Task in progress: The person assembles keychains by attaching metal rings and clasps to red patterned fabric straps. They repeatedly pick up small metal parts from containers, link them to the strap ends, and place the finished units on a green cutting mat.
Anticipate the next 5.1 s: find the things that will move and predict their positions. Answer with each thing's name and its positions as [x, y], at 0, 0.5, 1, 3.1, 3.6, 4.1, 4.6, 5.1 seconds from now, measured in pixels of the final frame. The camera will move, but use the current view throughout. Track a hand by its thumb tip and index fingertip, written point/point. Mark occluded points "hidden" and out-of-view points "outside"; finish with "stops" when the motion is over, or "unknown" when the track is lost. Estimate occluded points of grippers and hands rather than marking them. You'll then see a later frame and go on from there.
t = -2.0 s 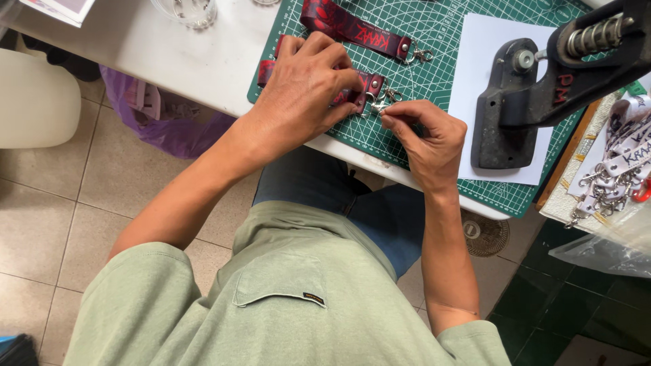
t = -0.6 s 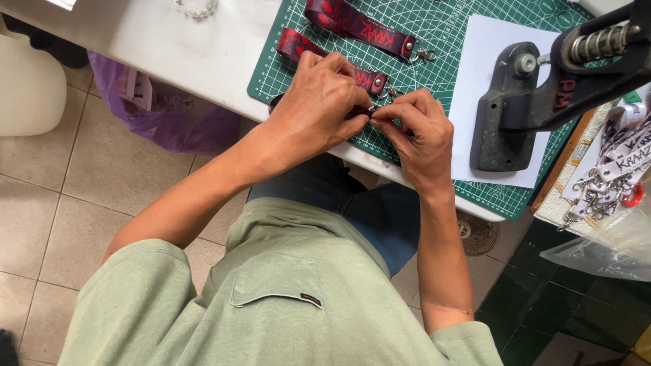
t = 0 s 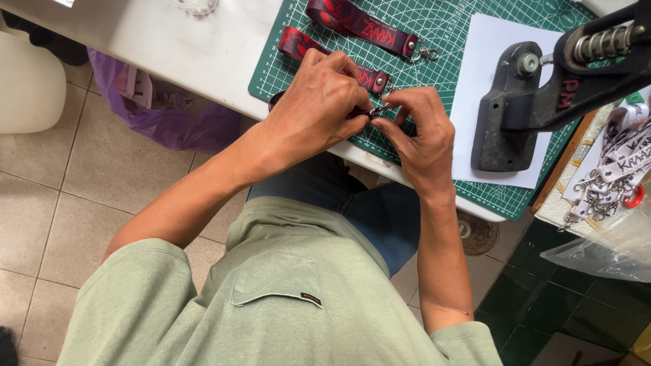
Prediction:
dark red patterned strap with metal clasp: [355, 112] [358, 117] [359, 120] [335, 60] stops
dark red patterned strap with metal clasp: hidden hidden hidden hidden hidden outside [332, 93] [293, 118]
right hand: [370, 120]/[385, 100] [372, 120]/[381, 106] [372, 118]/[384, 112] [414, 50]/[420, 53] [412, 50]/[417, 51] [405, 52]/[398, 33] [364, 106]/[356, 93] [322, 131]/[321, 110]

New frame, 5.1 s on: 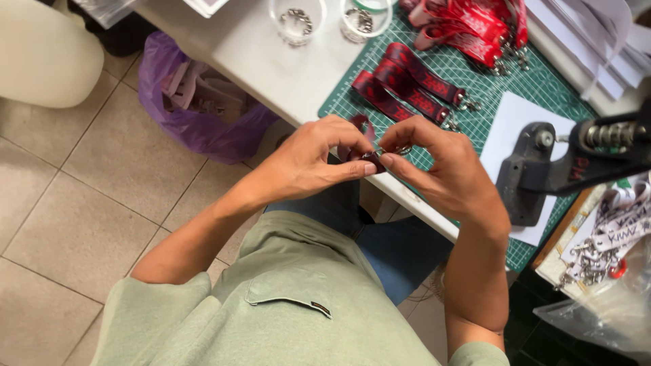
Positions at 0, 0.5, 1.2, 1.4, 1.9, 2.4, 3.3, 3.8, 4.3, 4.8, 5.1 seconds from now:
dark red patterned strap with metal clasp: [358, 142] [304, 136] [293, 136] [293, 136] [294, 132] [286, 118] [417, 130] [415, 141] [409, 144] [412, 149] [410, 149]
left hand: [373, 169]/[371, 152] [316, 148]/[314, 140] [296, 141]/[292, 136] [297, 140]/[293, 135] [296, 130]/[290, 123] [281, 103]/[287, 100] [434, 139]/[429, 129] [439, 149]/[435, 136] [439, 167]/[434, 143] [429, 169]/[427, 153] [427, 169]/[424, 154]
right hand: [381, 158]/[384, 140] [337, 59]/[338, 42] [306, 21]/[303, 13] [305, 17]/[301, 13] [301, 29]/[304, 19] [304, 19]/[305, 14] [440, 158]/[439, 146] [433, 156]/[437, 148] [434, 156]/[443, 145] [425, 161]/[430, 146] [423, 161]/[427, 147]

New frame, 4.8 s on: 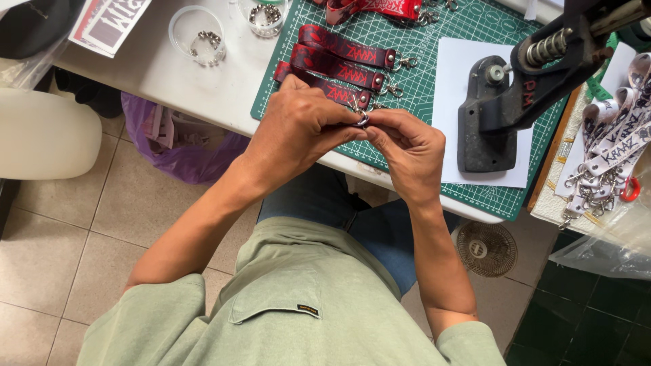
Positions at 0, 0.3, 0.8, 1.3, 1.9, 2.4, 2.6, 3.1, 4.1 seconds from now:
dark red patterned strap with metal clasp: [346, 123] [344, 123] [345, 124] [348, 126] [345, 135] [340, 152] [338, 157] [332, 155] [342, 121]
left hand: [363, 137]/[359, 122] [363, 138]/[357, 125] [362, 136]/[357, 126] [358, 138]/[352, 127] [363, 146]/[364, 132] [356, 164]/[358, 152] [353, 171]/[358, 158] [351, 172]/[355, 158] [340, 128]/[346, 123]
right hand: [367, 131]/[367, 115] [364, 132]/[364, 117] [363, 130]/[364, 118] [356, 132]/[358, 112] [371, 137]/[381, 129] [367, 159]/[375, 150] [364, 166]/[372, 157] [361, 166]/[370, 158] [364, 136]/[364, 127]

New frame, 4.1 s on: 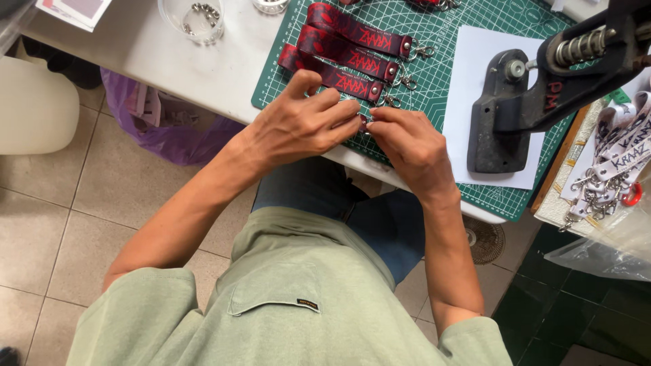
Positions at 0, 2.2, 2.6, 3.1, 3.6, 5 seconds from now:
dark red patterned strap with metal clasp: [357, 119] [321, 101] [321, 101] [321, 101] [316, 98] [341, 121]
small silver rivet cap: hidden hidden hidden [376, 154] [374, 123] [365, 127]
right hand: [373, 131]/[374, 121] [398, 111]/[396, 98] [398, 109]/[407, 96] [381, 154]/[389, 150] [377, 127]/[382, 122] [369, 129]/[376, 122]

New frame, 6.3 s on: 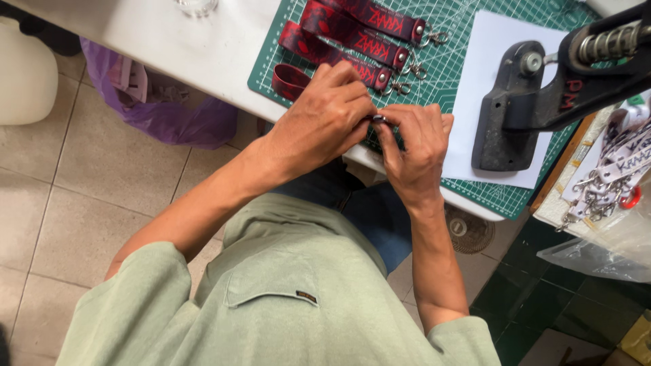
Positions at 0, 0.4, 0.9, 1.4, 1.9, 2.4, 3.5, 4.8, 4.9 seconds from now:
dark red patterned strap with metal clasp: [331, 101] [344, 99] [360, 109] [364, 107] [361, 108] [358, 117] [345, 42] stops
left hand: [369, 123]/[366, 114] [371, 120]/[366, 108] [375, 120]/[367, 108] [381, 119]/[372, 105] [381, 125]/[377, 102] [381, 127]/[380, 115] unknown
right hand: [372, 121]/[380, 115] [374, 119]/[380, 106] [382, 118]/[385, 108] [387, 116]/[388, 107] [391, 119]/[392, 102] [385, 124]/[385, 108] [420, 60]/[440, 52] [392, 42]/[396, 26] [346, 25]/[348, 8]

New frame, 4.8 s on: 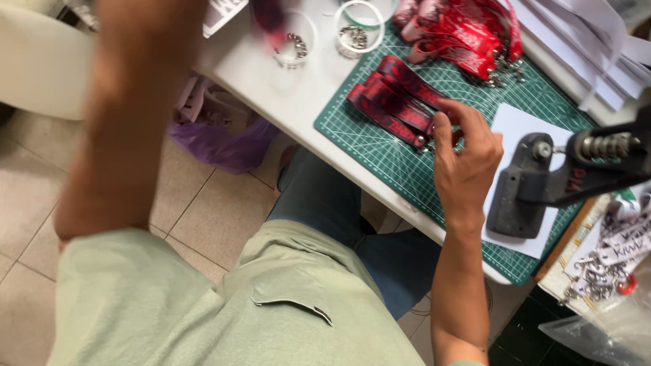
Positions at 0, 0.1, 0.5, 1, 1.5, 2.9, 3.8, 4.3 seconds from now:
dark red patterned strap with metal clasp: hidden [289, 30] [308, 185] [307, 169] [310, 171] [348, 141] [398, 159] [393, 162]
small silver rivet post: hidden hidden hidden hidden hidden [425, 146] [411, 165] [408, 162]
right hand: [436, 114]/[441, 102] [406, 95]/[409, 83] [309, 35]/[307, 22] [333, 40]/[330, 42] [294, 22]/[305, 22] [441, 140]/[439, 133] [412, 171]/[418, 164] [409, 169]/[421, 151]

